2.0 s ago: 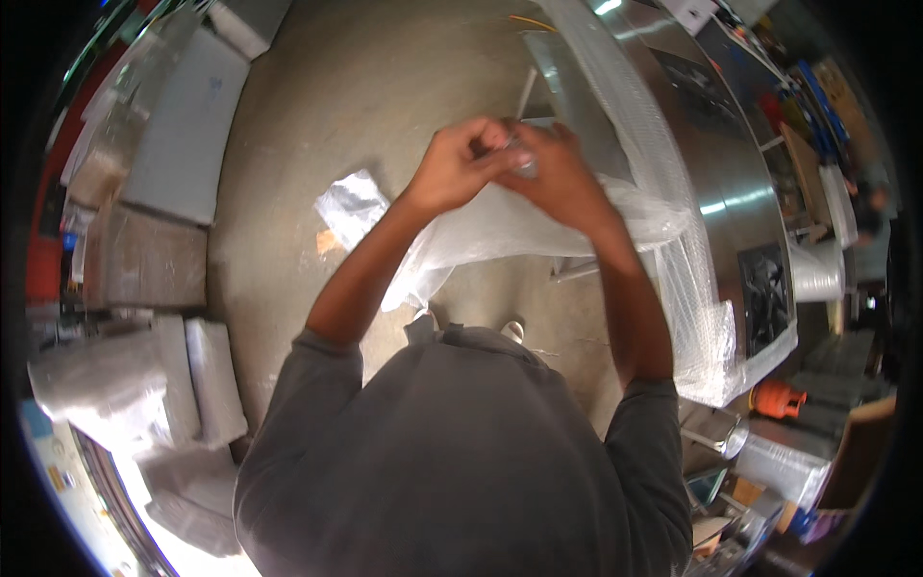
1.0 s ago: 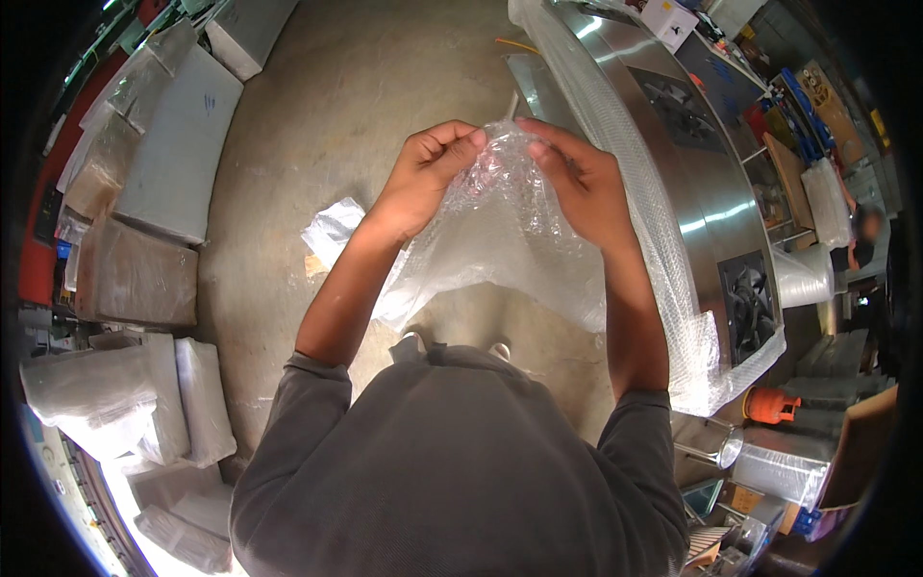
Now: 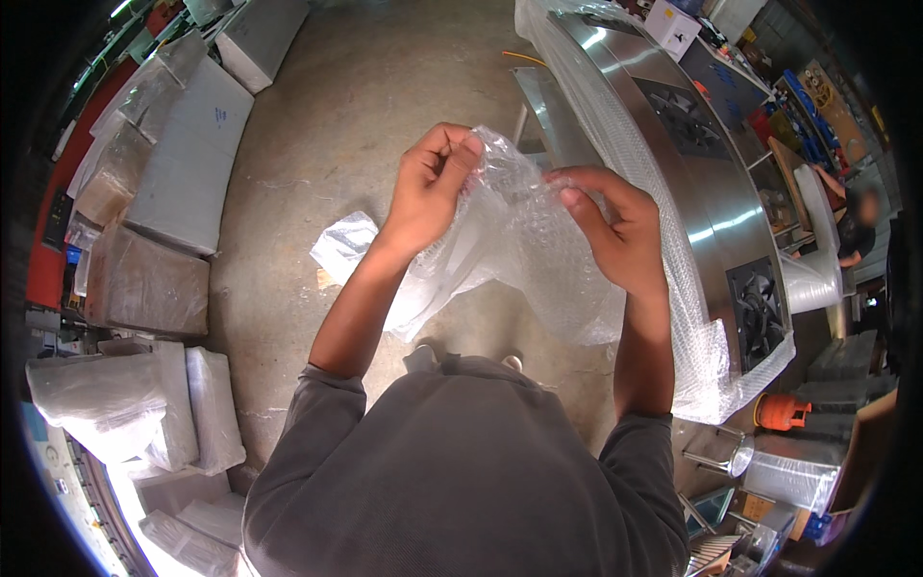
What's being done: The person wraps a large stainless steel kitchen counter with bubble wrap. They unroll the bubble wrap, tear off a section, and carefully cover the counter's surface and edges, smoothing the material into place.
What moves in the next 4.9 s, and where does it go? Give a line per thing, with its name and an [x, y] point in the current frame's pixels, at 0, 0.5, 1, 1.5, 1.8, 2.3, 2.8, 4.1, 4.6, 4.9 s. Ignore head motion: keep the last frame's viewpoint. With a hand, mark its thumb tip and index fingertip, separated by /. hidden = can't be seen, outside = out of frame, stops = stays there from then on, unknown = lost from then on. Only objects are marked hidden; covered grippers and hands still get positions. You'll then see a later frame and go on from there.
large clear bubble wrap sheet: [505, 245] [444, 216] [415, 253] [417, 366] [461, 351] [503, 331] [516, 318] [620, 307] [668, 297] [682, 311]
left hand: [472, 142]/[479, 150] [246, 64]/[254, 72] [73, 179]/[83, 178] [59, 245]/[67, 229] outside/[416, 6] [544, 57]/[575, 51] [565, 73]/[568, 81] [603, 236]/[616, 189] [565, 282]/[572, 259] [515, 301]/[522, 286]
right hand: [561, 195]/[557, 180] [725, 291]/[718, 274] [763, 322]/[771, 311] [765, 215]/[763, 203] [583, 62]/[587, 45] [562, 79]/[587, 48] [610, 90]/[602, 73] [708, 197]/[699, 183] [837, 190]/[830, 171] unknown

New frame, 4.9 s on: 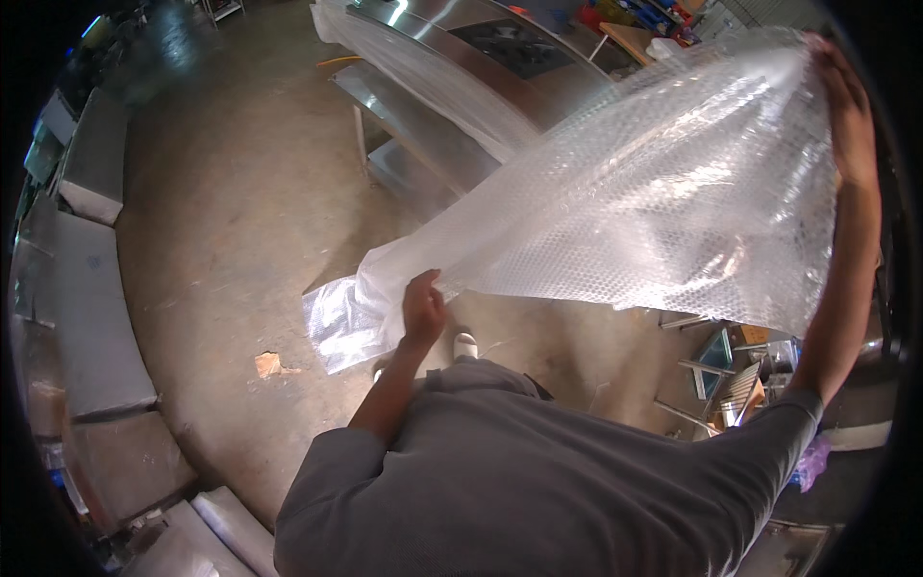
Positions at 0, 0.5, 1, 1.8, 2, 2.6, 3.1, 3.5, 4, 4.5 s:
large clear bubble wrap sheet: [591, 216] [612, 292] [666, 384] [645, 351] [677, 364] [651, 509] [613, 495] [617, 427] [620, 395] [626, 394]
left hand: [436, 289]/[434, 272] [429, 235]/[427, 241] [574, 345]/[583, 351] [525, 370]/[526, 366] [544, 314]/[542, 312] [589, 406]/[585, 404] [589, 378]/[583, 375] [585, 314]/[585, 310] [577, 293]/[573, 291] [614, 340]/[612, 336]

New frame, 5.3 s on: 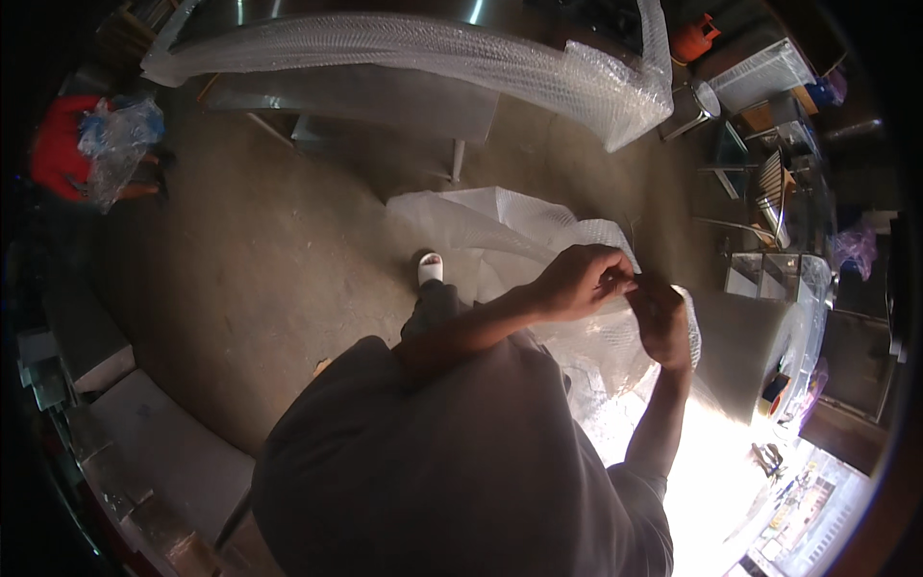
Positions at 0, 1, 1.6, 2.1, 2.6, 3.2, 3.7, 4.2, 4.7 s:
large clear bubble wrap sheet: [584, 332] [713, 323] [786, 313] [794, 287] [751, 280] [777, 297] [802, 341] [780, 338] [826, 375]
left hand: [628, 291]/[626, 268] [609, 229]/[619, 207] [667, 280]/[674, 259] [690, 151]/[698, 150] [634, 164]/[637, 145] [641, 243]/[648, 237] [670, 276]/[673, 268] [639, 320]/[638, 309] [708, 360]/[719, 333]
right hand: [629, 292]/[628, 277] [841, 340]/[836, 344] unknown

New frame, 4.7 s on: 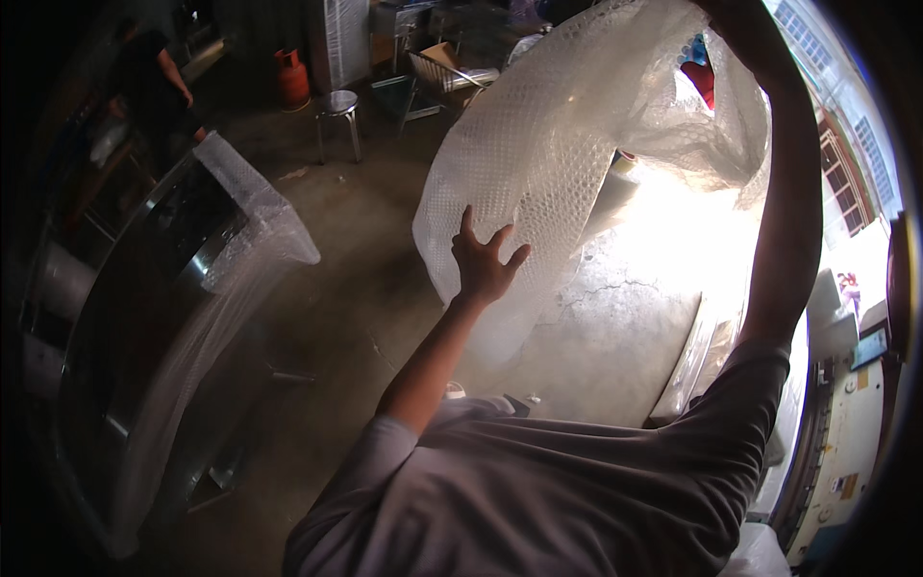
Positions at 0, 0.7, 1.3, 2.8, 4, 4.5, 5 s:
large clear bubble wrap sheet: [570, 130] [557, 209] [414, 293] [382, 342] [376, 333] [379, 310] [399, 377]
left hand: [525, 252]/[505, 228] [393, 301]/[384, 301] [287, 404]/[286, 397] [304, 443]/[298, 447] [296, 420]/[292, 420] [313, 367]/[308, 367] [361, 360]/[347, 349]
right hand: outside [653, 116]/[651, 115] [526, 197]/[522, 196] [481, 190]/[476, 185] [489, 188]/[483, 186] [423, 221]/[430, 196] [368, 346]/[365, 336]

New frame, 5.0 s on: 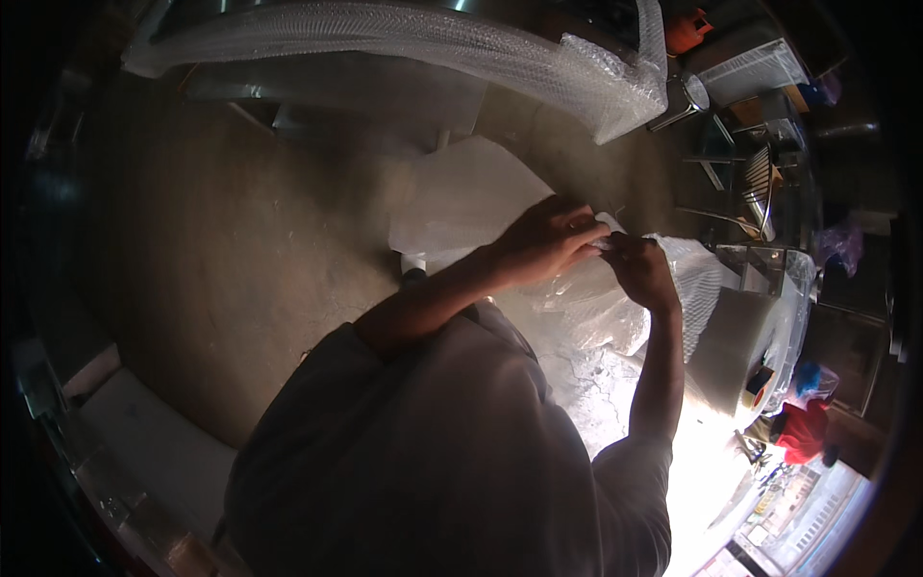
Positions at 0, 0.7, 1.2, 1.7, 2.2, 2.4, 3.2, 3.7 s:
large clear bubble wrap sheet: [584, 296] [619, 251] [695, 250] [721, 255] [656, 231] [659, 210] [611, 178] [589, 150]
left hand: [589, 251]/[604, 236] [521, 198]/[528, 175] [587, 251]/[578, 221] [589, 221]/[591, 213] [516, 177]/[492, 164] [474, 190]/[461, 178] [399, 80]/[402, 73] [293, 74]/[299, 67]
right hand: [600, 251]/[603, 242] [738, 278]/[748, 254] [819, 299]/[831, 283] [841, 320]/[844, 316] [830, 272]/[837, 260] [835, 260]/[843, 252] [823, 247]/[831, 249] [779, 219]/[787, 223]

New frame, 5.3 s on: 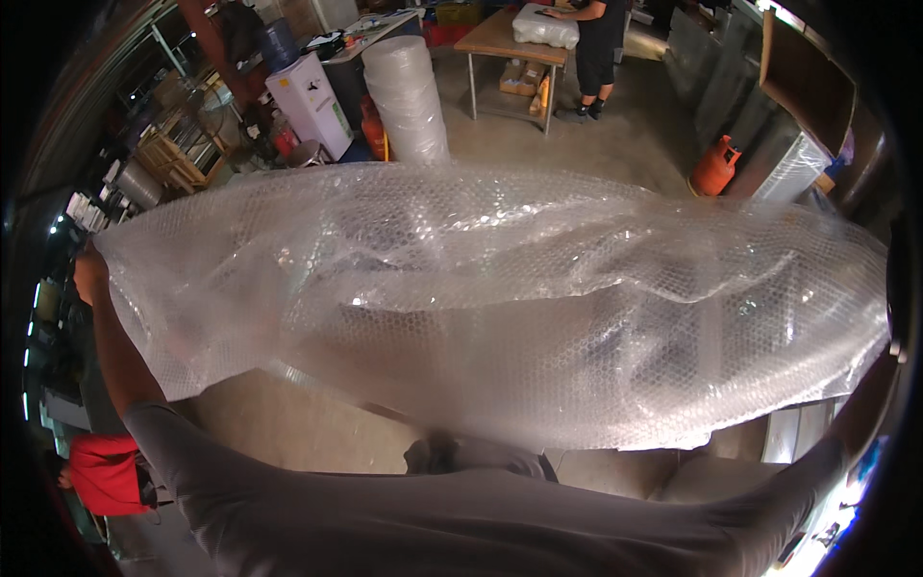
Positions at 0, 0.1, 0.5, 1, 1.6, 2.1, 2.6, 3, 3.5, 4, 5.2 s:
large clear bubble wrap sheet: [498, 296] [497, 284] [432, 295] [432, 298] [323, 300] [307, 301] [262, 295] [227, 288] [211, 246] [229, 231] [224, 234]
left hand: [91, 237]/[87, 252] [115, 228]/[109, 242] [192, 198]/[184, 204] [206, 194]/[202, 191] [224, 191]/[220, 196] [208, 210]/[215, 195] [234, 198]/[239, 204] [241, 207]/[242, 214] [250, 168]/[254, 176] [268, 184]/[274, 189] [271, 177]/[273, 180]

